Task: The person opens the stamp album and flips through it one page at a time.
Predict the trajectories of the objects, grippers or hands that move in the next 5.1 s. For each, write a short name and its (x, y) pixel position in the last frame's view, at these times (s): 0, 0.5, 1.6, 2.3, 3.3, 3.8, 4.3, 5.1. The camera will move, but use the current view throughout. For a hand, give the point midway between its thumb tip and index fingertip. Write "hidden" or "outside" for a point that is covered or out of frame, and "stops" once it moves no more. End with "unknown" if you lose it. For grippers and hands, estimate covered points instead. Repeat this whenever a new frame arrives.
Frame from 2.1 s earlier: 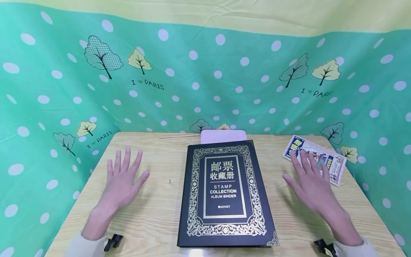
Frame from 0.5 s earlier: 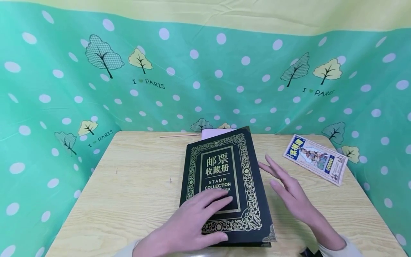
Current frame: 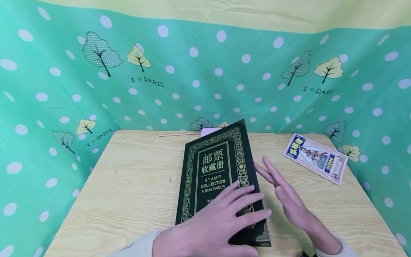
black stamp album binder: (218, 182) (216, 182) (208, 178) (181, 192) (186, 193) (190, 193) stops
left hand: (264, 235) (261, 234) (226, 223) (148, 171) (94, 175) (113, 188) (150, 190) (157, 191)
right hand: (270, 170) (268, 167) (243, 193) (243, 192) (253, 190) (258, 190) (258, 190) (260, 177)

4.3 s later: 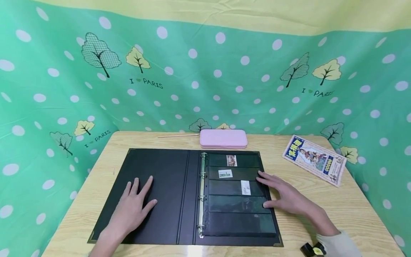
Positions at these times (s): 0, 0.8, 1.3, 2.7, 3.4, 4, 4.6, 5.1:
black album page with reddish and white stamps: (237, 193) (237, 193) (237, 193) (233, 192) (230, 192) (226, 182) (222, 190) (210, 197)
right hand: (257, 192) (259, 179) (254, 165) (251, 166) (258, 160) (267, 165) (253, 184) (241, 184)

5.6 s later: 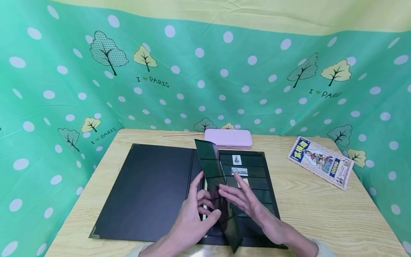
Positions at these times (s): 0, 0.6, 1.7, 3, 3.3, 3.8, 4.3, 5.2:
black album page with reddish and white stamps: (215, 189) (198, 184) (184, 183) (175, 180) (171, 184) (170, 189) (174, 191) (176, 192)
left hand: (209, 191) (178, 176) (164, 173) (150, 165) (142, 170) (139, 179) (144, 183) (154, 185)
right hand: (243, 185) (260, 177) (253, 181) unknown

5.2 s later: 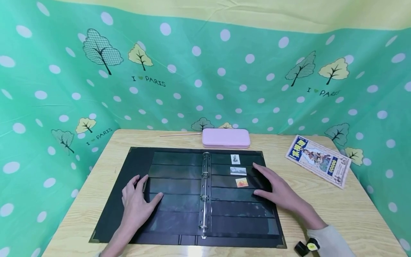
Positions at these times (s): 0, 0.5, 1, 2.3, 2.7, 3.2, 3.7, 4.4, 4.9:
right hand: (252, 178) (253, 168) (253, 169) (254, 169) (253, 171) (257, 169) (264, 169) (269, 171) (264, 173)

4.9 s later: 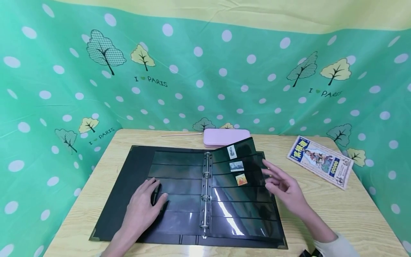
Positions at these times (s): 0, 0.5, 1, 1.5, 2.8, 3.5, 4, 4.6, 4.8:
black album page with grey and orange stamps: (239, 191) (232, 194) (224, 194) (217, 193) (197, 189) (182, 186) (183, 184) (180, 181) (174, 182)
left hand: (158, 189) (181, 193) (207, 197) (202, 183) (173, 173) (156, 168) (162, 159) (156, 152) (149, 156)
right hand: (266, 173) (255, 176) (246, 180) (243, 178) (255, 172) (252, 181) unknown

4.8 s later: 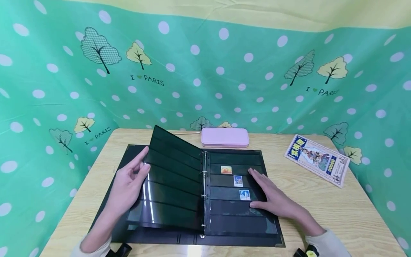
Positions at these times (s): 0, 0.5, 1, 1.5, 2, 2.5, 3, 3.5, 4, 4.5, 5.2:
black album page with grey and orange stamps: (171, 182) (166, 187) (168, 190) (171, 192) stops
left hand: (146, 155) (136, 166) (139, 175) (142, 179) (141, 180) stops

